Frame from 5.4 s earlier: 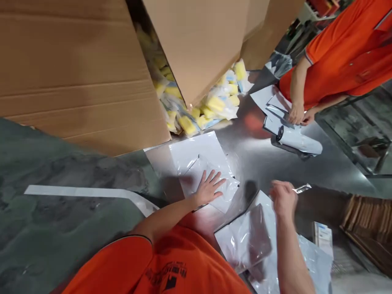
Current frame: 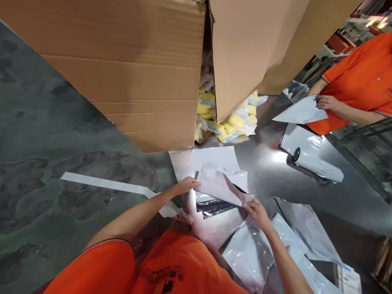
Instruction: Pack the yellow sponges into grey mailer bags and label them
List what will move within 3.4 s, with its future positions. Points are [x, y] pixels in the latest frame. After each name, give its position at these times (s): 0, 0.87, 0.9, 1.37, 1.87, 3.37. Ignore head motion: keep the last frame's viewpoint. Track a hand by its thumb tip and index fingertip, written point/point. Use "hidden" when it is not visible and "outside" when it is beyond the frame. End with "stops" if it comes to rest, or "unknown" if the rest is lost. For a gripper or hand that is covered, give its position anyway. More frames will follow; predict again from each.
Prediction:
grey mailer bag: [222, 187] [223, 198] [223, 197] [225, 199] [224, 202] [228, 194]
left hand: [200, 183]/[193, 187] [219, 205]/[224, 193] [219, 204]/[223, 193] [217, 176]/[217, 183] [214, 183]/[214, 188] [229, 201]/[230, 185]
right hand: [243, 204]/[246, 210] [236, 189]/[238, 185] [231, 185]/[232, 180] [220, 181]/[220, 183] [217, 180]/[217, 184] [254, 193]/[253, 196]

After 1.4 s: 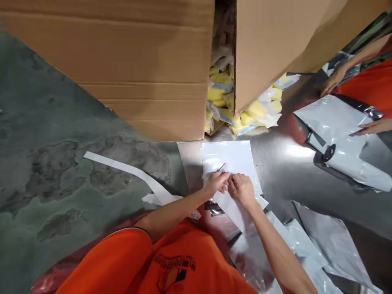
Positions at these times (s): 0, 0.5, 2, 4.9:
grey mailer bag: [236, 200] [235, 202] [240, 194] [276, 248]
grey mailer bag: [228, 158] [228, 158] [228, 158] [228, 169]
left hand: [228, 174]/[228, 180] [224, 181]/[224, 187] [240, 201]/[242, 184] [249, 209]/[247, 202]
right hand: [232, 179]/[231, 181] [228, 178]/[228, 181] [272, 199]/[269, 200] [254, 227]/[248, 224]

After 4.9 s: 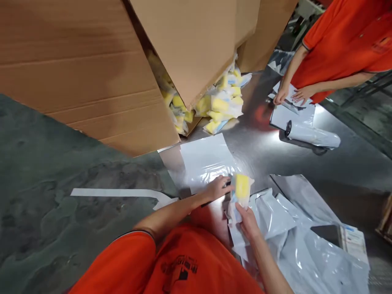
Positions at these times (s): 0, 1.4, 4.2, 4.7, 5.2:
grey mailer bag: [207, 162] [218, 151] [215, 158] [214, 177] [216, 176]
left hand: [230, 190]/[229, 185] [206, 165]/[208, 167] [192, 151]/[188, 155] [190, 173]/[189, 177] [209, 183]/[210, 174]

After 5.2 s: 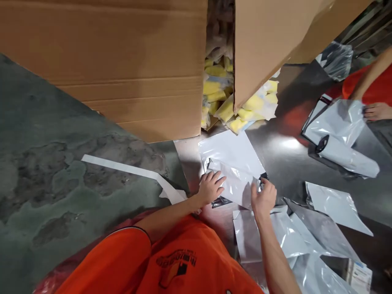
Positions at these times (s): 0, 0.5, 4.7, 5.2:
grey mailer bag: [234, 184] [230, 185] [296, 266] [296, 266]
left hand: [223, 188]/[226, 178] [218, 172]/[221, 174] [203, 236]/[202, 223] unknown
right hand: [251, 183]/[257, 179] [220, 165]/[220, 167] [227, 231]/[223, 217] [251, 239]/[250, 234]

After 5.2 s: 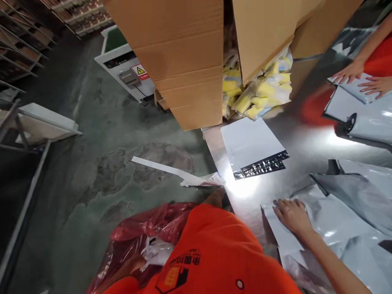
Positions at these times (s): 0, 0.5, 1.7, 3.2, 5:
grey mailer bag: [252, 145] [252, 145] [245, 145] [254, 153] [255, 168]
right hand: [276, 209]/[275, 207] [253, 182]/[249, 182] [278, 183]/[281, 185] [287, 163]/[283, 167] [274, 185]/[273, 196]

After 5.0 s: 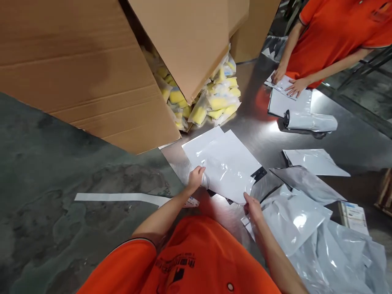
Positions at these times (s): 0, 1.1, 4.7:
grey mailer bag: [225, 176] [227, 185] [259, 208]
left hand: [204, 169]/[202, 175] [216, 169]/[217, 174] unknown
right hand: [244, 192]/[245, 203] [218, 163]/[219, 165] [220, 195]/[219, 190]

